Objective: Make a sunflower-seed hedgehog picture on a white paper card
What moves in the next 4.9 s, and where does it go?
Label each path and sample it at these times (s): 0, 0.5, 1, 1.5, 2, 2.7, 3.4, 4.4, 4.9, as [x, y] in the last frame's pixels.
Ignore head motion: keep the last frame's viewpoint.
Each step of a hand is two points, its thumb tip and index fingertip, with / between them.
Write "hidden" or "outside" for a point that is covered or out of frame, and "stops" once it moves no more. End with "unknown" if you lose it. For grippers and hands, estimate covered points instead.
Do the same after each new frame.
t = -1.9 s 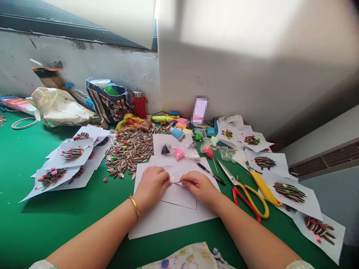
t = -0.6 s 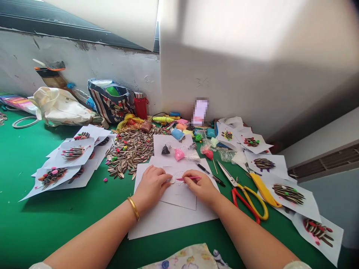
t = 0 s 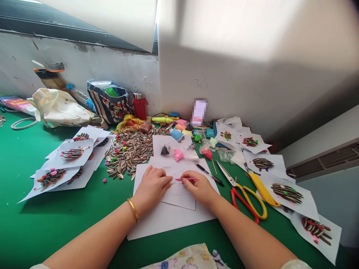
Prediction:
white paper card with hedgehog outline: [179, 194] [179, 194] [179, 194] [179, 194] [179, 194] [179, 194] [174, 188] [174, 194] [174, 194]
pink plastic sculpting tool: [186, 179] [187, 179] [187, 179] [187, 179] [185, 176] [182, 172] [184, 172] [185, 179] [186, 180]
left hand: [169, 183]/[173, 180] [170, 185]/[176, 180] [169, 187]/[175, 185] [167, 187]/[174, 185] [165, 187]/[172, 182] [169, 184]/[173, 178] [163, 178]/[162, 178] [180, 179]/[174, 187] [180, 180]/[177, 186]
right hand: [184, 180]/[181, 182] [185, 178]/[182, 181] [185, 179]/[182, 181] [184, 180]/[182, 182] [183, 179]/[176, 174] [185, 175]/[179, 169] [182, 172]/[178, 170] [177, 182]/[177, 183] [177, 184]/[175, 181]

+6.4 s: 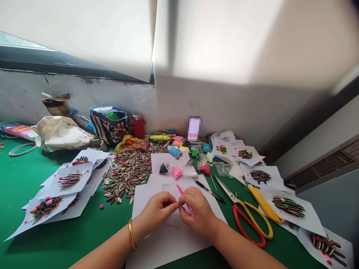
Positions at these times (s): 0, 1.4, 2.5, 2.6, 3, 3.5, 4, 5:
pink plastic sculpting tool: [186, 201] [185, 199] [183, 204] [182, 204] [185, 187] stops
small white clay bit: hidden [177, 203] hidden hidden [175, 211] stops
left hand: [179, 204]/[176, 208] [171, 206]/[176, 208] [167, 194]/[166, 196] [165, 194]/[168, 195] [164, 192]/[168, 192] [165, 191]/[166, 190] [168, 198]/[169, 199] [166, 199]/[170, 200]
right hand: [183, 206]/[181, 207] [183, 206]/[181, 206] [175, 212]/[179, 212] [175, 214]/[177, 210] [187, 198]/[181, 196] [185, 202]/[179, 194] stops

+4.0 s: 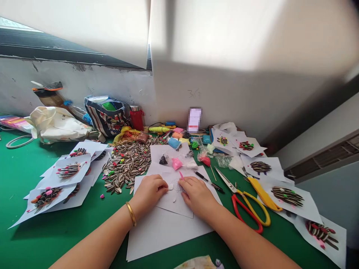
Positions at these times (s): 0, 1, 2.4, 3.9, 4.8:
left hand: [167, 189]/[168, 190] [165, 189]/[169, 190] [169, 186]/[165, 186] [161, 193]/[173, 190] [164, 192]/[172, 187]

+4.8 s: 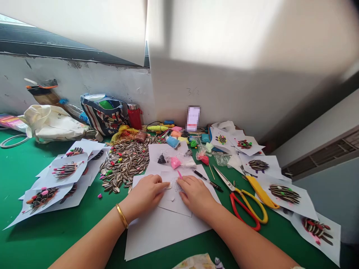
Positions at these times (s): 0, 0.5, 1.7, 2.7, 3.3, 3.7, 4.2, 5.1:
white paper card with hedgehog outline: [173, 196] [173, 196] [171, 164] [180, 170] [179, 169] [180, 171] [179, 172] [180, 174]
pink plastic sculpting tool: [180, 176] [180, 176] [189, 177] [182, 196] hidden hidden hidden hidden
flattened white clay piece: [168, 186] [169, 186] [160, 171] [172, 176] [170, 175] [170, 177] stops
left hand: [163, 191]/[171, 186] [164, 191]/[172, 187] [154, 160]/[152, 161] [174, 177]/[179, 178] [173, 175]/[176, 171] [176, 179]/[176, 172] stops
right hand: [182, 192]/[176, 182] [182, 192]/[176, 182] [192, 174]/[186, 176] [177, 189]/[179, 197] [182, 184]/[182, 192] [181, 185]/[183, 196] [179, 189]/[177, 189] [180, 186]/[177, 179]

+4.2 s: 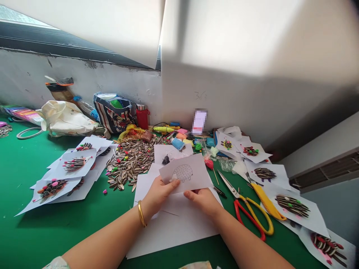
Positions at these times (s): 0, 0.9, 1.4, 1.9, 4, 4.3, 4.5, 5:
right hand: [184, 191]/[181, 191] [185, 188]/[182, 180] [185, 187]/[182, 181] [186, 185]/[184, 190] [187, 184]/[185, 182] [187, 184]/[185, 183] [186, 185]/[184, 184] [185, 187]/[182, 181]

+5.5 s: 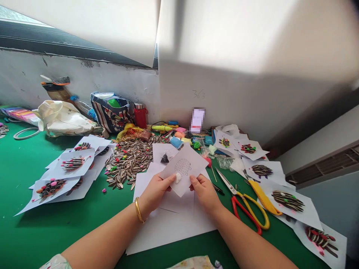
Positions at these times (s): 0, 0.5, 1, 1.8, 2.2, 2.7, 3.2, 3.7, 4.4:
white paper card with hedgehog outline: [184, 168] [185, 167] [186, 167] [186, 169] [185, 170] [185, 169] [171, 155] [171, 157] [180, 169]
pink plastic sculpting tool: hidden hidden hidden hidden hidden hidden [191, 176] [196, 183] [196, 183]
flattened white clay piece: [178, 178] [180, 176] [180, 176] [179, 179] [178, 179] [179, 178] [168, 162] [169, 164] [172, 176]
left hand: [177, 175]/[180, 174] [181, 179]/[180, 185] [180, 178]/[181, 184] [179, 178]/[182, 177] [181, 179]/[183, 171] [178, 176]/[181, 174] [161, 161]/[160, 163] [163, 162]/[160, 165] [169, 171]/[170, 170]
right hand: [190, 176]/[188, 182] [187, 178]/[184, 183] [187, 178]/[185, 182] [181, 186]/[177, 179] [181, 187]/[175, 184] [185, 182]/[179, 183] [178, 188]/[172, 185] [162, 199]/[162, 197] [201, 168]/[196, 168]

